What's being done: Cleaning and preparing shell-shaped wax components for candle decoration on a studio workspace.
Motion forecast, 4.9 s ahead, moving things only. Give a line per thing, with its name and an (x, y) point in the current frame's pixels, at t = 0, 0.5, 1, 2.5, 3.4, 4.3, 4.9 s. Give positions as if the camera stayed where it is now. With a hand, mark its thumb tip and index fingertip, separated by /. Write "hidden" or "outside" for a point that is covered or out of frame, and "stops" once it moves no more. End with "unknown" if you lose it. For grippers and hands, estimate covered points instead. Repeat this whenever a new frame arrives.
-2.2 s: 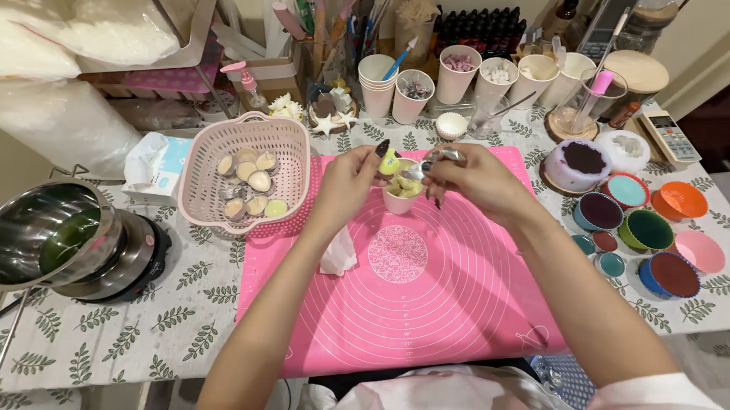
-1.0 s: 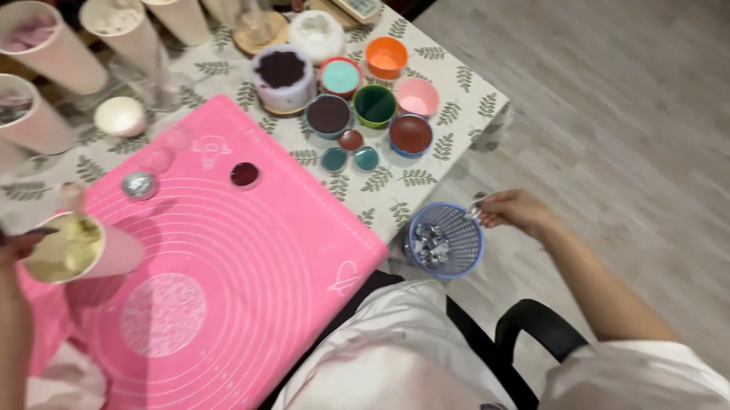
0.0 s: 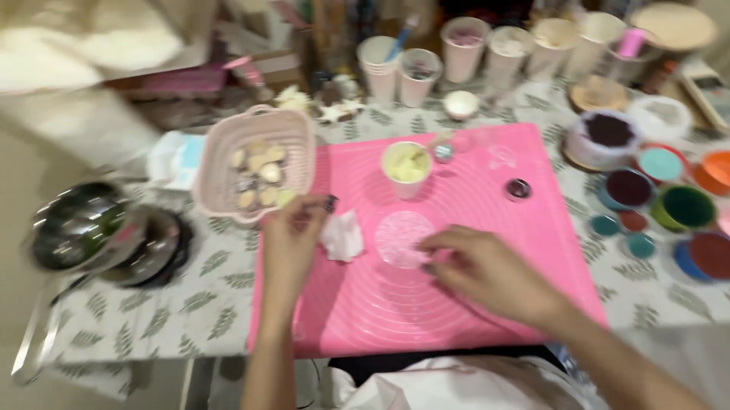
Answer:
foil tealight cup with pale green wax: (285, 198) (285, 198) (285, 198) (290, 164) (412, 188) (454, 222) (453, 225)
small metal spatula with white handle: (433, 146) (433, 146) (433, 146) (440, 140) (499, 155) (486, 210) (475, 202)
left hand: (323, 209)/(327, 201) (319, 224)/(321, 213) (338, 219)/(336, 201) (285, 168)/(286, 159) (397, 189)/(433, 186) (460, 240)/(450, 204) (460, 241)/(449, 215)
right hand: (435, 269)/(420, 249) (343, 241)/(338, 236) (390, 208)/(390, 200) (442, 142)/(440, 135) (553, 149)/(533, 149) (499, 199)/(490, 206) (477, 188)/(475, 206)

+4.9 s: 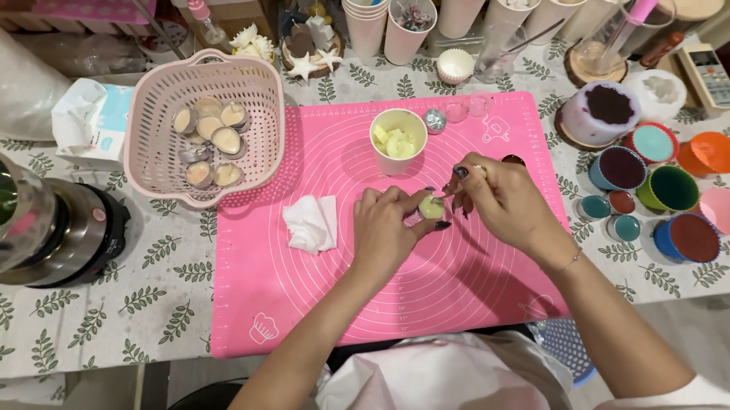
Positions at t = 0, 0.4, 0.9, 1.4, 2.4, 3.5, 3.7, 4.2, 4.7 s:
foil tealight cup with pale green wax: (431, 207) (430, 207) (408, 130) (399, 108) (391, 118) (350, 108) (353, 107) (359, 110) (346, 111)
small metal spatula with white handle: (459, 184) (460, 178) (487, 143) (485, 113) (482, 109) (470, 205) (465, 213) stops
left hand: (438, 224)/(427, 194) (438, 224)/(426, 195) (394, 124)/(398, 111) (391, 114)/(392, 94) (383, 109)/(391, 115) (334, 110)/(341, 89) (339, 109)/(340, 84) (346, 109)/(350, 89) (333, 111)/(338, 94)
right hand: (463, 170)/(458, 189) (464, 159)/(456, 180) (522, 147)/(483, 138) (499, 125)/(467, 123) (515, 91)/(477, 104) (485, 196)/(485, 180) (476, 232)/(488, 204) (437, 356)/(406, 338) (419, 327)/(405, 306)

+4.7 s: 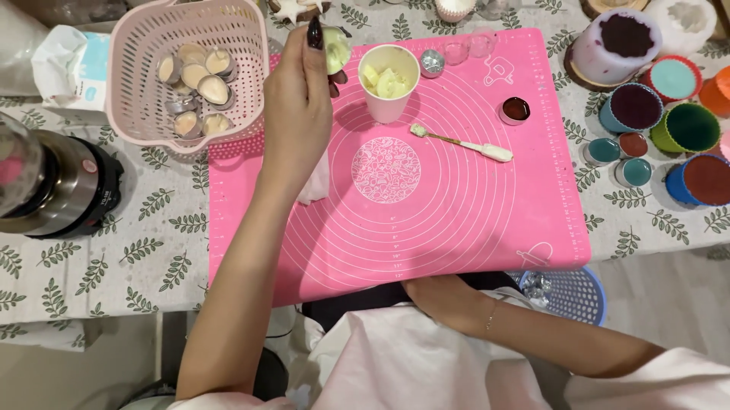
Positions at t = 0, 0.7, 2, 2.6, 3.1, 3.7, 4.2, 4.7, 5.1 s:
foil tealight cup with pale green wax: (334, 50) (361, 72) (359, 81) (375, 110) (378, 124) (360, 61) (363, 50) (370, 48) (399, 163)
small metal spatula with white handle: (462, 142) (462, 142) (462, 142) (443, 150) (445, 151) (470, 92) (494, 107) (493, 108) (491, 131)
left hand: (317, 48)/(323, 29) (344, 61)/(360, 58) (334, 79)/(362, 75) (350, 94)/(392, 97) (349, 95)/(399, 110) (335, 21)/(366, 61) (339, 5)/(379, 58) (363, 38)/(372, 9) (412, 178)/(412, 145)
right hand: (418, 286)/(405, 266) (442, 191)/(438, 174) (450, 131)/(448, 112) (474, 165)/(470, 147) (479, 179)/(487, 163) (492, 147)/(499, 126) (489, 167)/(489, 148) (489, 163)/(490, 149) (503, 171)/(502, 164)

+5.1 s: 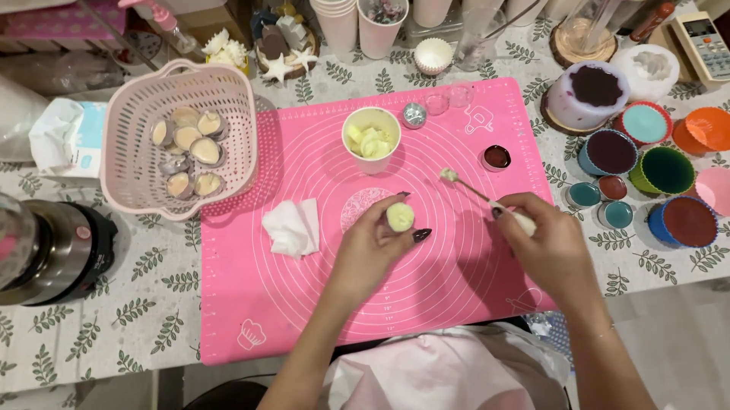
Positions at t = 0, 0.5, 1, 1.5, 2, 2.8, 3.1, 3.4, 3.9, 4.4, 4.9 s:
foil tealight cup with pale green wax: (399, 216) (425, 213) (425, 209) (427, 209) (428, 208) (430, 209) (431, 211) (431, 209) (427, 204) (365, 119) (355, 107)
small metal spatula with white handle: (488, 200) (465, 209) (444, 202) (446, 202) (441, 201) (439, 200) (453, 202) (463, 199) (466, 196) (414, 135) (394, 119)
left hand: (413, 232)/(411, 197) (432, 229)/(415, 193) (435, 226)/(421, 199) (437, 227)/(420, 199) (437, 226)/(422, 199) (440, 227)/(425, 200) (442, 228)/(423, 199) (442, 227)/(424, 201) (438, 224)/(420, 199) (343, 110)/(381, 120) (333, 91)/(368, 119)
right hand: (502, 219)/(501, 210) (483, 217)/(485, 210) (455, 205)/(470, 206) (458, 207)/(479, 210) (454, 205)/(470, 205) (451, 196)/(456, 191) (459, 200)/(474, 197) (474, 203)/(470, 194) (480, 201)/(475, 201) (429, 146)/(426, 136) (419, 138)/(407, 124)

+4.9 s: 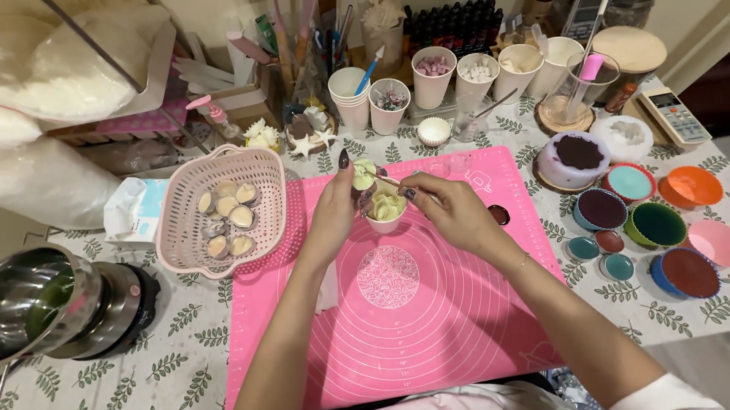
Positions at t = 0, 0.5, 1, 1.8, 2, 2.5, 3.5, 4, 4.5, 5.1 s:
foil tealight cup with pale green wax: (363, 174) (365, 176) (357, 175) (369, 177) (373, 185) (360, 186) (380, 182) (374, 180) (367, 178) (322, 189)
small metal spatula with white handle: (395, 182) (398, 186) (388, 198) (403, 194) (413, 191) (401, 184) (416, 184) (415, 192) (420, 197) (397, 192)
left hand: (344, 163)/(373, 182) (349, 166)/(377, 180) (336, 157)/(368, 188) (350, 152)/(370, 191) (359, 157)/(367, 185) (347, 160)/(358, 181) (371, 173)/(369, 186) (369, 174)/(367, 165) (355, 166)/(363, 175) (301, 174)/(340, 186)
right hand: (416, 197)/(406, 186) (411, 195)/(400, 195) (397, 210)/(391, 208) (410, 206)/(403, 204) (429, 202)/(424, 197) (431, 203)/(423, 187) (444, 199)/(438, 186) (440, 212)/(432, 195) (439, 212)/(439, 205) (427, 187)/(425, 184)

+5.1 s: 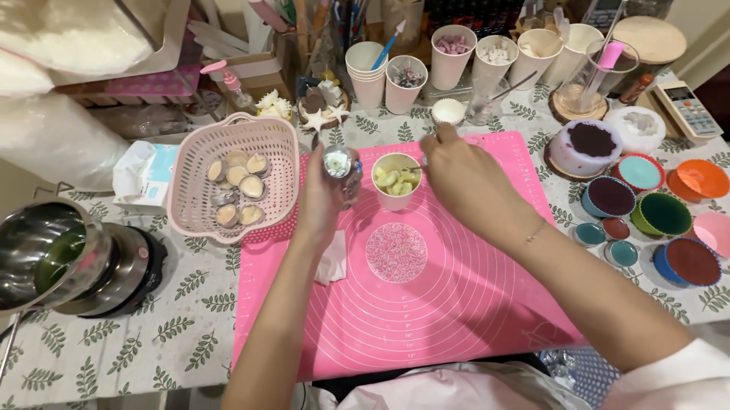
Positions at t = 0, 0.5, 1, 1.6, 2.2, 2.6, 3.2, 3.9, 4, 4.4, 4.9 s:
foil tealight cup with pale green wax: (338, 163) (331, 197) (401, 207) outside hidden hidden hidden hidden hidden hidden hidden
small metal spatula with white handle: (415, 169) (440, 180) (440, 180) (440, 180) (440, 180) (440, 180) (440, 180) (416, 165) (418, 168) (441, 163) (436, 181)
crumpled white tissue: (331, 260) (331, 260) (331, 260) (331, 260) (331, 260) (347, 248) (349, 247) (346, 245) (346, 242) (358, 211) (380, 160)
left hand: (318, 146)/(356, 161) (313, 201)/(329, 183) (377, 217)/(390, 181) (560, 278)/(571, 265) (359, 256)/(347, 244) (345, 256)/(338, 238) (337, 248)/(330, 230) (363, 273)/(341, 232) (352, 265)/(340, 230) (339, 224)/(339, 211) (367, 180)/(364, 153)
right hand: (444, 166)/(442, 163) (417, 166)/(411, 119) (457, 237)/(480, 153) outside (545, 299)/(535, 288) (422, 251)/(418, 238) (438, 232)/(440, 226) (425, 159)/(424, 158) (428, 159)/(426, 156) (464, 164)/(469, 166) (460, 193)/(446, 184)

